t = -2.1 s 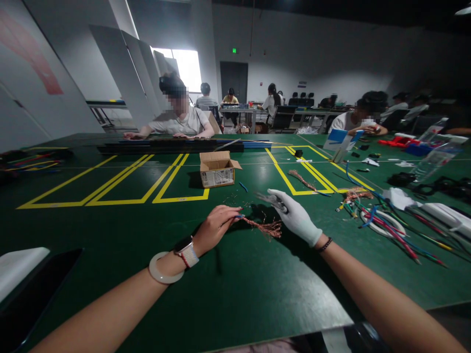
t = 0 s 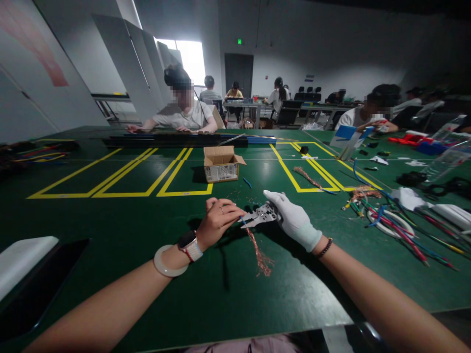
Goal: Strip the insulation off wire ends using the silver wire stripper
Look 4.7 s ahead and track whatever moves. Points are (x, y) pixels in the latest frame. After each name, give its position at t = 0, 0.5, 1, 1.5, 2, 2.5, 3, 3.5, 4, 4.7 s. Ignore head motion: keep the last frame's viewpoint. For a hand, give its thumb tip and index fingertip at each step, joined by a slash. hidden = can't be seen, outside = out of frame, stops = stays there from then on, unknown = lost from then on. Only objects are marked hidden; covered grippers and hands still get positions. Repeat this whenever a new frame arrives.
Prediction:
silver wire stripper: (263, 214) (262, 217) (264, 214) (271, 206) (286, 192) (270, 203) (269, 204) (273, 204) (268, 206) (271, 208)
blue wire with frayed copper strands: (251, 235) (252, 237) (256, 229) (260, 217) (257, 210) (250, 206) (249, 207) (255, 209) (251, 209) (254, 214)
left hand: (240, 217)/(247, 215) (240, 217)/(248, 215) (240, 215)/(247, 214) (241, 213)/(244, 212) (241, 215)/(244, 213) (240, 215)/(243, 214) (240, 214)/(240, 213) (246, 216)/(248, 225) (249, 221)/(249, 229) (248, 221)/(249, 229)
right hand: (277, 211)/(265, 193) (277, 212)/(264, 198) (276, 209)/(270, 200) (287, 201)/(282, 191) (300, 193)/(297, 185) (292, 203)/(282, 188) (288, 201)/(280, 190) (291, 199)/(283, 189) (290, 201)/(279, 186) (289, 201)/(281, 194)

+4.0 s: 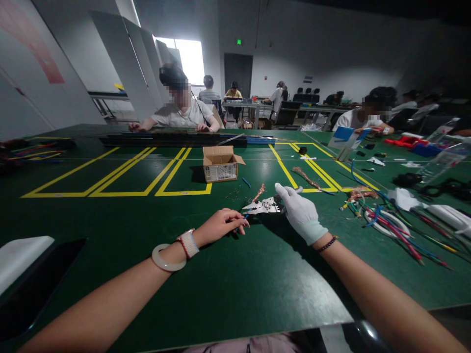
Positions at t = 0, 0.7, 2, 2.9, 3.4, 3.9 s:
blue wire with frayed copper strands: (250, 209) (253, 213) (253, 214) (251, 217) (252, 218) (249, 213)
left hand: (248, 221)/(248, 228) (247, 221)/(248, 229) (243, 219)/(244, 225) (244, 218)/(241, 229) (244, 221)/(246, 224) (241, 216)/(244, 214)
right hand: (289, 201)/(278, 186) (287, 201)/(280, 194) (289, 204)/(278, 192) (282, 207)/(278, 203) (286, 205)/(274, 193) (284, 206)/(277, 198)

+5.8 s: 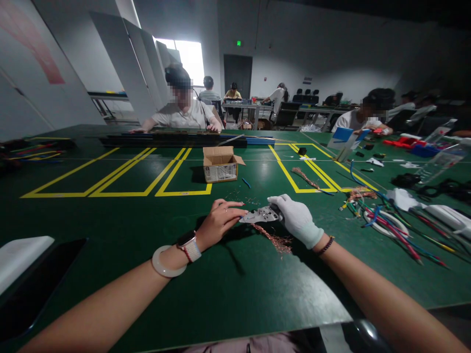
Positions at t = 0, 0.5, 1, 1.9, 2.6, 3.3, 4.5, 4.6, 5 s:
silver wire stripper: (264, 214) (271, 208) (284, 194) (244, 155) (267, 189) (265, 209) (266, 210) (266, 210) (269, 207)
blue wire with frayed copper strands: (259, 228) (261, 222) (260, 217) (261, 223) (258, 211) (255, 226) (260, 220) (260, 219) (257, 216)
left hand: (240, 217)/(247, 216) (242, 217)/(245, 218) (244, 220)/(245, 219) (246, 224)/(248, 225) (241, 215)/(246, 214) (239, 216)/(246, 216) (239, 218)/(246, 217) (239, 218)/(245, 218) (242, 220)/(243, 226)
right hand: (277, 208)/(270, 201) (291, 199)/(283, 189) (303, 191)/(297, 182) (255, 153)/(253, 153) (278, 194)/(263, 179) (279, 205)/(267, 195) (278, 208)/(271, 196) (279, 205)/(272, 195) (287, 197)/(278, 189)

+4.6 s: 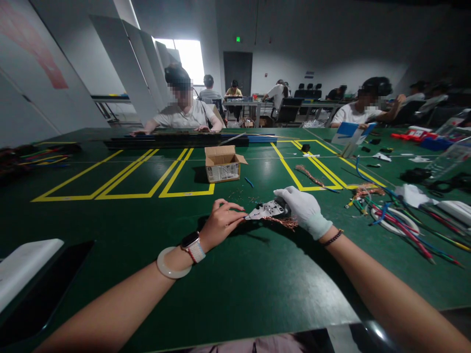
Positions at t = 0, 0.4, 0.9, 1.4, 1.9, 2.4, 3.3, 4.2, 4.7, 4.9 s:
silver wire stripper: (270, 209) (273, 206) (278, 195) (272, 199) (270, 200) (270, 202) (266, 204) (268, 205) (270, 203) (272, 205)
blue wire with frayed copper strands: (264, 219) (261, 216) (259, 215) (248, 202) (250, 203) (252, 206) (247, 206) (251, 208) (253, 210) (254, 213)
left hand: (242, 218)/(249, 218) (246, 220)/(247, 225) (249, 223)/(250, 225) (245, 214)/(243, 220) (247, 214)/(243, 223) (247, 214)/(244, 224) (251, 223)/(248, 228) stops
right hand: (282, 204)/(276, 194) (291, 196)/(282, 188) (299, 194)/(290, 174) (291, 200)/(284, 179) (289, 197)/(282, 183) (288, 197)/(283, 190) (285, 199)/(276, 186) (284, 204)/(275, 196) (290, 198)/(279, 184) (291, 197)/(279, 184)

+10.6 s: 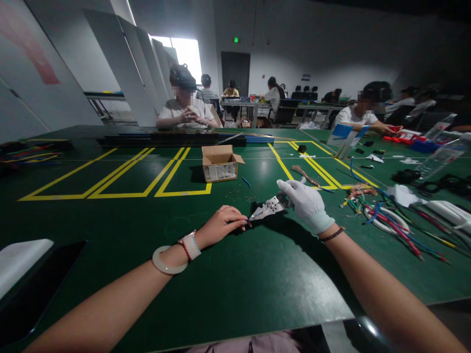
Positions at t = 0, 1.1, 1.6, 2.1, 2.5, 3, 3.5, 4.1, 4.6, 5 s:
silver wire stripper: (272, 205) (270, 205) (272, 205) (269, 202) (264, 201) stops
blue wire with frayed copper strands: (254, 216) (253, 215) (252, 214) (249, 209) (245, 205) stops
left hand: (246, 222)/(247, 229) (245, 221)/(245, 229) (248, 222)/(247, 234) (252, 225)/(252, 228) (251, 220)/(249, 221) (249, 218)/(247, 220) (247, 216)/(248, 219) (245, 214)/(246, 223) (249, 219)/(249, 220) (249, 218)/(252, 219)
right hand: (291, 195)/(279, 184) (292, 195)/(278, 184) (290, 194)/(281, 186) (290, 195)/(278, 177) (285, 200)/(274, 180) (286, 202)/(274, 184) (284, 203)/(274, 193) (280, 210)/(268, 208) (283, 201)/(272, 184) (284, 200)/(273, 181)

